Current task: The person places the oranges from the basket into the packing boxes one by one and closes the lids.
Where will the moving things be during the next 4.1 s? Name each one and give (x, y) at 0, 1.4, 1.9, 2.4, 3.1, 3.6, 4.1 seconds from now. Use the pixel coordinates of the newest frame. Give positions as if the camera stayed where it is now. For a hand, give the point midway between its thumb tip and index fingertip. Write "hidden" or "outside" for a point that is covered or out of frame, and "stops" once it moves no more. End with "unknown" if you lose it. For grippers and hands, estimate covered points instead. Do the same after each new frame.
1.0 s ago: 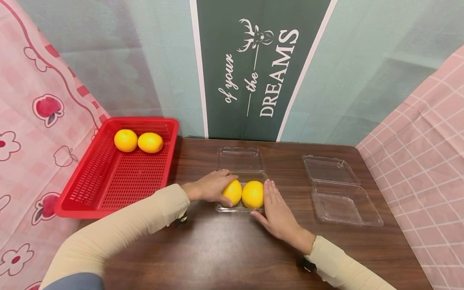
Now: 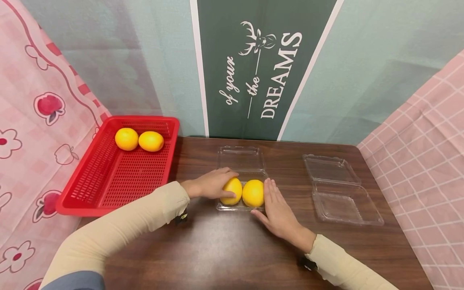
left hand: (242, 187) (228, 163) (223, 153) (221, 145) (220, 146) (223, 151) (224, 146)
right hand: (264, 199) (265, 195) (276, 169) (285, 151) (278, 150) (272, 152) (270, 150)

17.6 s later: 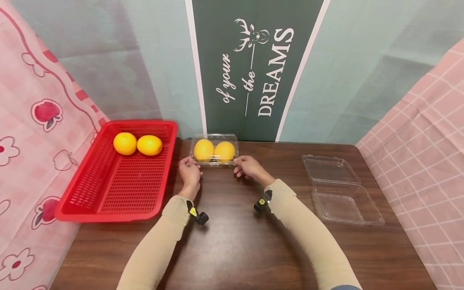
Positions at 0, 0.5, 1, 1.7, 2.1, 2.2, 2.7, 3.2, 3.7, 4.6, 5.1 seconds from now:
right hand: (239, 164) (237, 157) (237, 157) (241, 158) (252, 155) (254, 156) (271, 157) (297, 149) (323, 149) (354, 168) (362, 184)

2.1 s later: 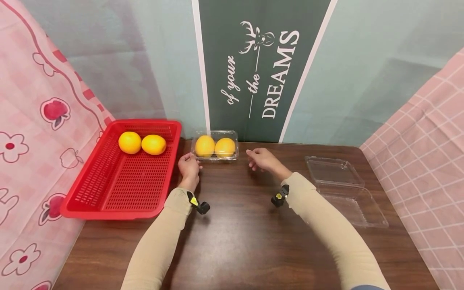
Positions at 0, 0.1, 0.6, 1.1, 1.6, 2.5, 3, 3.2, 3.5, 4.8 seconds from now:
clear plastic clamshell box: (343, 192) (343, 192) (343, 192) (343, 192) (343, 192) (343, 192) (343, 192) (343, 192) (337, 197) (331, 194)
right hand: (253, 157) (256, 157) (272, 160) (298, 153) (325, 154) (356, 175) (364, 191) (364, 197) (370, 206) (363, 211)

